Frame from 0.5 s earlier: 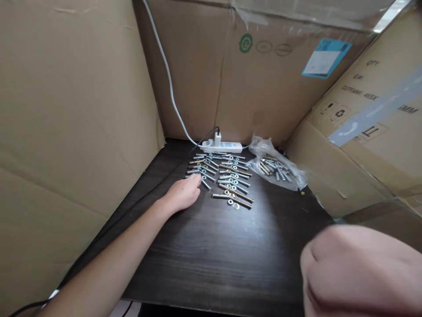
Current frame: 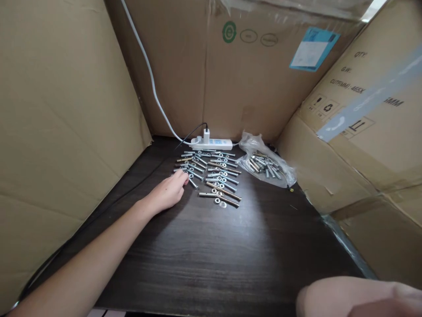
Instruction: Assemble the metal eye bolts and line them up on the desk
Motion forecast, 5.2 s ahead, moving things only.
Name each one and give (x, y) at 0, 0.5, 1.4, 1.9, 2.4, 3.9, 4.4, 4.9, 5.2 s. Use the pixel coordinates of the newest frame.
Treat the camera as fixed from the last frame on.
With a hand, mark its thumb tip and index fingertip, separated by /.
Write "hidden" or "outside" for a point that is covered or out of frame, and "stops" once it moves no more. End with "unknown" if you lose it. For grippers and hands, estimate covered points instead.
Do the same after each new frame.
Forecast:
silver threaded bolt: hidden hidden (262, 160) (263, 158) (214, 183) (223, 198) stops
left hand: (180, 186)/(187, 187) (183, 180)/(182, 180) (186, 181)/(176, 185) (188, 183)/(177, 187) (204, 187)/(208, 180) (217, 202)/(221, 197) (218, 200)/(215, 207) (216, 201)/(221, 200) (216, 200)/(221, 199)

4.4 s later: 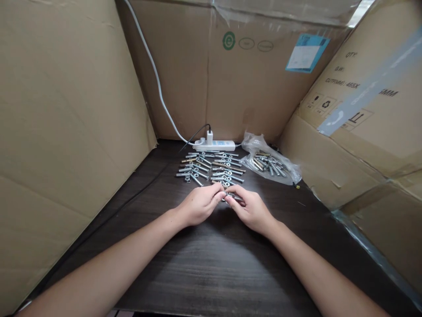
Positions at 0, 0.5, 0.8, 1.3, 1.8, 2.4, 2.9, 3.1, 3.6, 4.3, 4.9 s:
left hand: (224, 194)/(221, 202) (222, 194)/(227, 194) (223, 193)/(228, 194) (222, 194)/(225, 195) (223, 195)/(226, 200) (223, 194)/(228, 196) (224, 195)/(219, 208) (223, 195)/(226, 196) (219, 202)/(237, 194) (221, 199)/(227, 198) (223, 197)/(223, 205)

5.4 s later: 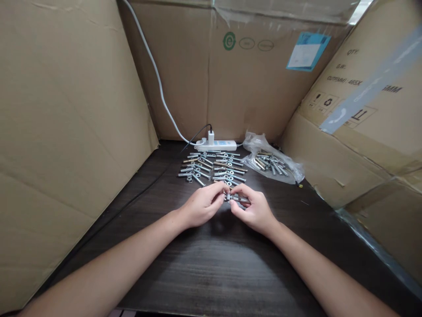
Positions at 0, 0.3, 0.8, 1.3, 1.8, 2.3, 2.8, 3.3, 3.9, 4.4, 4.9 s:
left hand: (225, 196)/(230, 198) (225, 196)/(225, 204) (223, 197)/(229, 197) (224, 195)/(227, 196) (225, 196)/(229, 198) (225, 194)/(228, 194) (225, 195)/(226, 202) (225, 196)/(232, 198) (225, 196)/(224, 204) (225, 196)/(230, 198) (225, 197)/(225, 206)

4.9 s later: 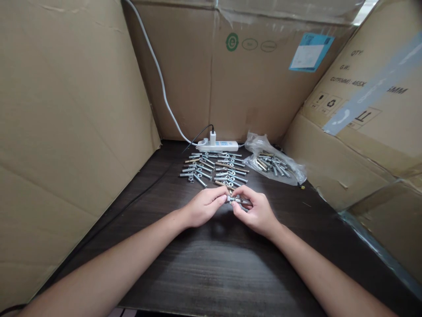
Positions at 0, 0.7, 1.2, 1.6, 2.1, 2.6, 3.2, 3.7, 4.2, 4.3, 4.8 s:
left hand: (227, 198)/(227, 206) (227, 199)/(229, 204) (227, 197)/(232, 198) (227, 199)/(225, 206) (227, 203)/(222, 201) (224, 197)/(223, 203) (226, 195)/(225, 204) (226, 200)/(226, 207) (230, 205)/(228, 207) (228, 205)/(228, 206) (230, 196)/(224, 207)
right hand: (234, 205)/(234, 201) (233, 206)/(233, 202) (233, 205)/(233, 201) (232, 207)/(232, 202) (233, 204)/(232, 199) (229, 205)/(223, 197) (228, 204)/(223, 196) (229, 201)/(225, 197) (232, 201)/(226, 196) stops

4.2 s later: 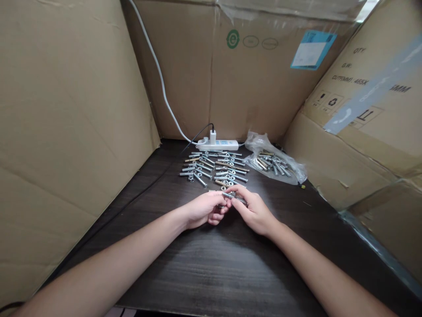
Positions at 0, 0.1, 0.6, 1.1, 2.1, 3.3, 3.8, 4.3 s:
silver threaded bolt: (232, 196) (232, 196) (234, 198) (234, 196) (234, 195) (201, 196) (188, 181) hidden
left hand: (230, 205)/(228, 207) (228, 204)/(228, 205) (230, 196)/(224, 206) (226, 198)/(223, 202) (226, 192)/(219, 198) (183, 190)/(179, 190) (182, 185)/(180, 184) (184, 182)/(183, 181)
right hand: (233, 201)/(226, 196) (235, 201)/(227, 196) (236, 204)/(229, 196) (234, 201)/(230, 194) (237, 199)/(234, 196) (208, 201)/(200, 202) (194, 187)/(190, 186) (193, 183)/(192, 183)

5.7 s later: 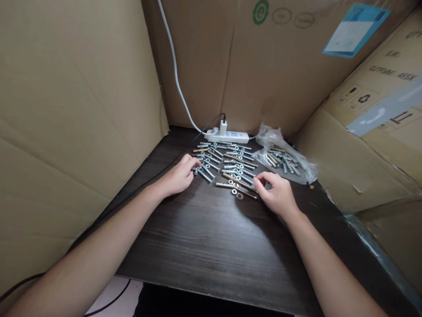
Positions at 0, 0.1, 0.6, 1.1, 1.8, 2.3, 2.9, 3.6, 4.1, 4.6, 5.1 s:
silver bolt with sleeve and nut: hidden hidden hidden (294, 169) (292, 164) (239, 179) (239, 185) (249, 179) (246, 183) (245, 186) (250, 187)
left hand: (191, 173)/(202, 169) (190, 172)/(201, 168) (196, 170)/(200, 168) (206, 167)/(208, 171) (213, 171)/(213, 177) (225, 176)/(228, 170) (234, 186)/(238, 189) (240, 180)/(244, 176) (239, 184)/(242, 183) (240, 181)/(234, 191) (239, 184)/(241, 184)
right hand: (255, 180)/(256, 186) (255, 180)/(256, 185) (257, 178)/(258, 183) (296, 172)/(292, 170) (295, 169)/(295, 170) (248, 181)/(245, 183) (241, 190)/(235, 194) (246, 184)/(241, 183) (243, 187)/(239, 189) (240, 190)/(238, 187) (243, 191)/(242, 185)

